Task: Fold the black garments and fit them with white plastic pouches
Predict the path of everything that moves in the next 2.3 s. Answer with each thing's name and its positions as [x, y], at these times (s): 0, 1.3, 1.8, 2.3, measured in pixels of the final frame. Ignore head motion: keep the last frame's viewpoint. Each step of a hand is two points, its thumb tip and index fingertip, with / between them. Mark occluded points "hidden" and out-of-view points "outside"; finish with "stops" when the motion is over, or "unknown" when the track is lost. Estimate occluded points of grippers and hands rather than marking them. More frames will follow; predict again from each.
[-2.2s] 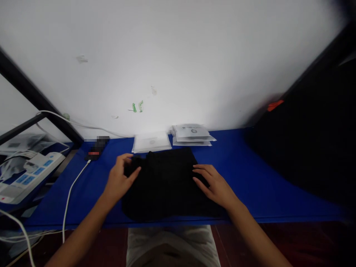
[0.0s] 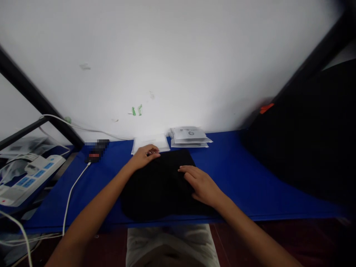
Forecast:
black garment: [166, 187] [169, 192] [167, 198] [164, 190]
white plastic pouch: [151, 144] [169, 165] [166, 172] [166, 167]
left hand: [158, 157]/[159, 154] [158, 189]/[178, 173] [155, 188]/[167, 186] [150, 183]/[159, 182]
right hand: [194, 188]/[180, 181] [178, 185]/[169, 175] [171, 183]/[167, 177] [171, 179]/[165, 182]

